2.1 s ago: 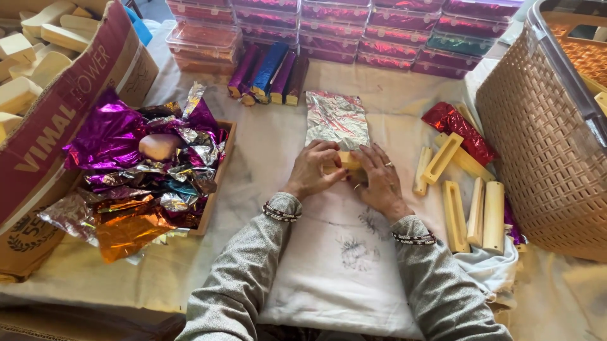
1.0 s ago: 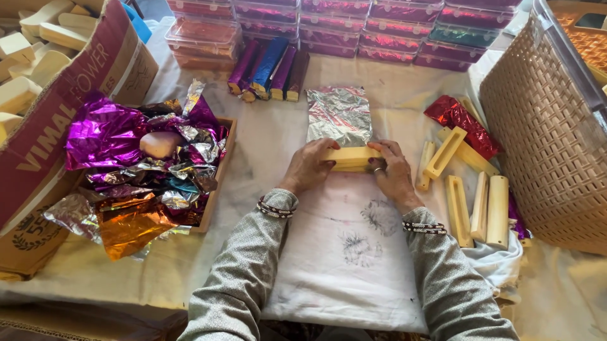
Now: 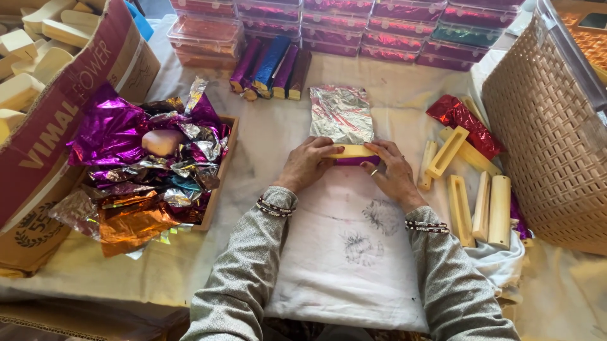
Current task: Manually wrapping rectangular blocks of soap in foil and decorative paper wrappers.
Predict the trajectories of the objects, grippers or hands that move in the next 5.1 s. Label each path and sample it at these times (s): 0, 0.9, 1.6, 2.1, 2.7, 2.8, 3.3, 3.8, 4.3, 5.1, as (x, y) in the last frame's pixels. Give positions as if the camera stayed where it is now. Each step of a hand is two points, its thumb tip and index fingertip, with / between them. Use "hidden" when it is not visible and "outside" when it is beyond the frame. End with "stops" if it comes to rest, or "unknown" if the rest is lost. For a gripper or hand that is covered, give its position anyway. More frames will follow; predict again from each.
magenta and silver foil sheet: (341, 118) (341, 118) (348, 128) (348, 128) (349, 128) (347, 130) (350, 132) (349, 134) (348, 132) (348, 141)
left hand: (333, 163)/(341, 151) (332, 166)/(342, 151) (331, 150)/(328, 148) (334, 165)/(331, 148) (335, 156)/(331, 149) (333, 153)/(328, 153) (336, 150)/(337, 147) (333, 148)/(338, 141) (334, 152)/(330, 150) (330, 150)/(330, 146)
right hand: (365, 162)/(366, 145) (363, 169)/(365, 147) (372, 159)/(371, 154) (391, 144)/(396, 138) (371, 162)/(374, 151) (374, 158)/(377, 157) (380, 154)/(379, 153) (395, 149)/(381, 124) (364, 168)/(364, 154) (374, 156)/(376, 156)

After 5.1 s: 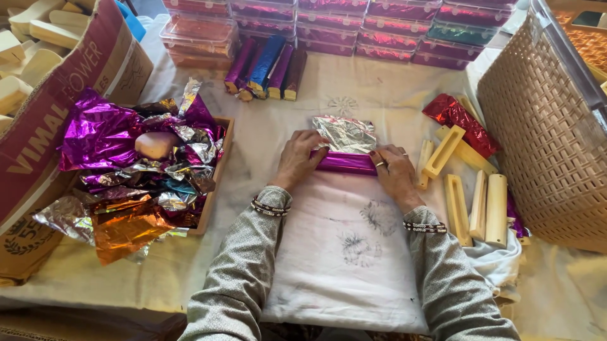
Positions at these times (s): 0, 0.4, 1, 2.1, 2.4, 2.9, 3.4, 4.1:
magenta and silver foil sheet: (344, 140) (344, 139) (343, 145) (344, 154) (343, 155) (342, 158) stops
left hand: (327, 149)/(327, 145) (326, 168)/(329, 150) (324, 153)/(319, 149) (326, 153)/(325, 146) (328, 162)/(328, 151) (326, 156)/(327, 151) stops
right hand: (371, 154)/(372, 155) (361, 171)/(364, 153) (367, 156)/(369, 153) (372, 155)/(371, 156) (361, 165)/(365, 153) (364, 159)/(364, 154) (373, 155)/(368, 144) (366, 161)/(365, 157)

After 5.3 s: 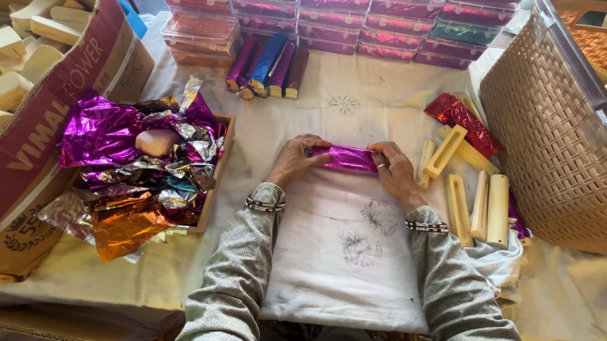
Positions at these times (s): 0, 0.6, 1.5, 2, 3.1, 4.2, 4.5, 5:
pale yellow soap block: (346, 158) (346, 156) (345, 149) (326, 116) (307, 68) (305, 75) stops
magenta and silver foil sheet: (346, 158) (346, 156) (345, 149) (326, 116) (307, 68) (305, 75) stops
slotted pale yellow block: (446, 152) (446, 152) (446, 152) (446, 152) (446, 152) (454, 139) (437, 138) (354, 162)
long pale yellow block: (471, 155) (471, 155) (471, 155) (471, 155) (471, 155) (471, 155) (471, 155) (461, 143)
left hand: (329, 157)/(330, 145) (324, 153)/(329, 143) (323, 154)/(326, 140) (318, 135)/(312, 125) (310, 88)/(294, 76) (347, 186)/(341, 160) stops
right hand: (375, 154)/(370, 148) (367, 161)/(366, 150) (368, 162)/(371, 141) (370, 156)/(374, 140) (372, 154)/(373, 146) (425, 156)/(445, 130) (423, 160)/(433, 128) (445, 154)/(471, 138)

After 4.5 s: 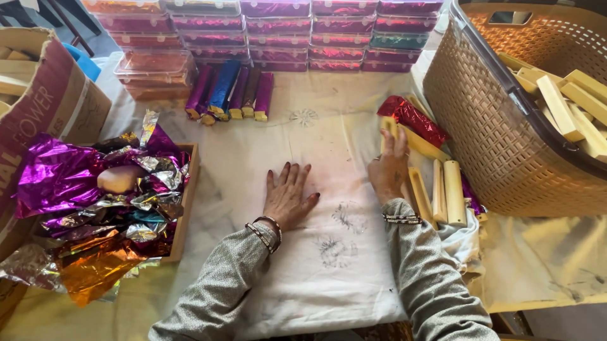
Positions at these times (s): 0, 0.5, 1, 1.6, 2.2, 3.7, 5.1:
slotted pale yellow block: (390, 137) (317, 171) (319, 173) (311, 176) (312, 174) (311, 178) (303, 180)
long pale yellow block: (421, 144) (413, 139) (401, 143) (310, 169) (310, 167) (310, 168) (303, 173)
left hand: (316, 195)/(307, 165) (314, 193)/(307, 168) (303, 183)/(303, 162) (304, 185)/(299, 156) (303, 181)/(303, 160) (302, 173)/(293, 150) (183, 149)/(174, 134)
right hand: (383, 160)/(385, 129) (402, 151)/(422, 133) (399, 154)/(412, 144) (324, 176)/(321, 160) (326, 180)/(318, 160) (325, 166)/(321, 147) (327, 170)/(326, 161)

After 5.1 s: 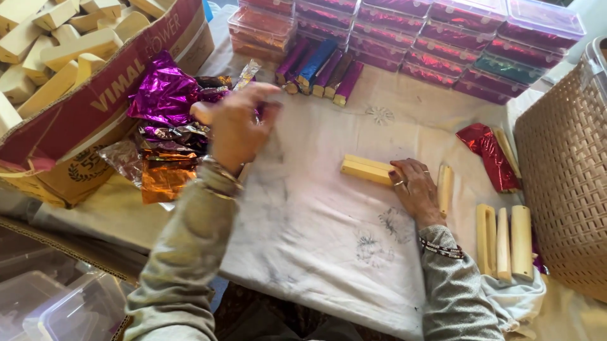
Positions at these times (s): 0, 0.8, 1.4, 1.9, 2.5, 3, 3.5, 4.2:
slotted pale yellow block: (367, 173) (365, 174) (367, 174) (368, 174) (369, 173) (375, 168) (428, 140) (407, 152)
long pale yellow block: (370, 166) (368, 166) (370, 165) (370, 165) (371, 165) (377, 163) (437, 138) (415, 147)
crinkled purple and silver foil sheet: (163, 92) (163, 92) (165, 85) (173, 86) (159, 58) (329, 90) (383, 148) (400, 145)
left hand: (278, 106)/(275, 89) (168, 109)/(130, 81) (169, 93)/(130, 65) (152, 83)/(145, 77) (113, 20)/(109, 13) (356, 124)/(359, 122) (376, 187)/(381, 183) (373, 179)/(371, 161)
right hand: (393, 171)/(393, 163) (391, 173)/(392, 164) (391, 170)/(393, 164) (393, 169)/(393, 164) (394, 169)/(395, 164) (383, 181)/(392, 160) (433, 157)/(451, 151) (412, 169)/(431, 155)

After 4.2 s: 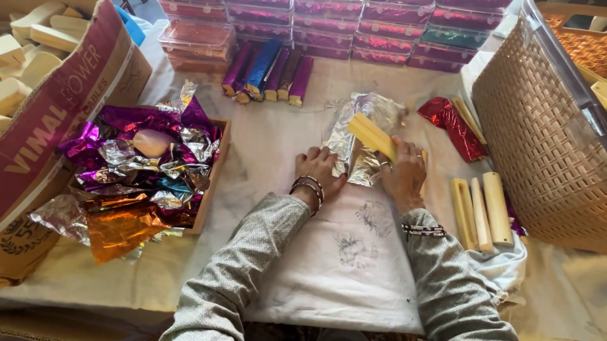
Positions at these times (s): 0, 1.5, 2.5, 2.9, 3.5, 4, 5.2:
slotted pale yellow block: (371, 141) (350, 165) (350, 163) (351, 167) (356, 166) (353, 168) (349, 166)
long pale yellow block: (377, 134) (352, 158) (351, 159) (351, 164) (356, 164) (353, 165) (349, 163)
crinkled purple and silver foil sheet: (362, 135) (351, 128) (351, 130) (350, 137) (354, 133) (353, 138) (350, 145)
left hand: (343, 175)/(338, 157) (332, 174)/(338, 153) (338, 165)/(335, 157) (336, 152)/(336, 145) (339, 169)/(344, 154) (338, 160)/(338, 155) (331, 161)/(333, 154)
right hand: (379, 157)/(394, 139) (362, 168)/(364, 151) (369, 162)/(366, 155) (372, 157)/(372, 155) (392, 152)/(390, 150) (372, 158)/(371, 157) (368, 165)/(366, 157)

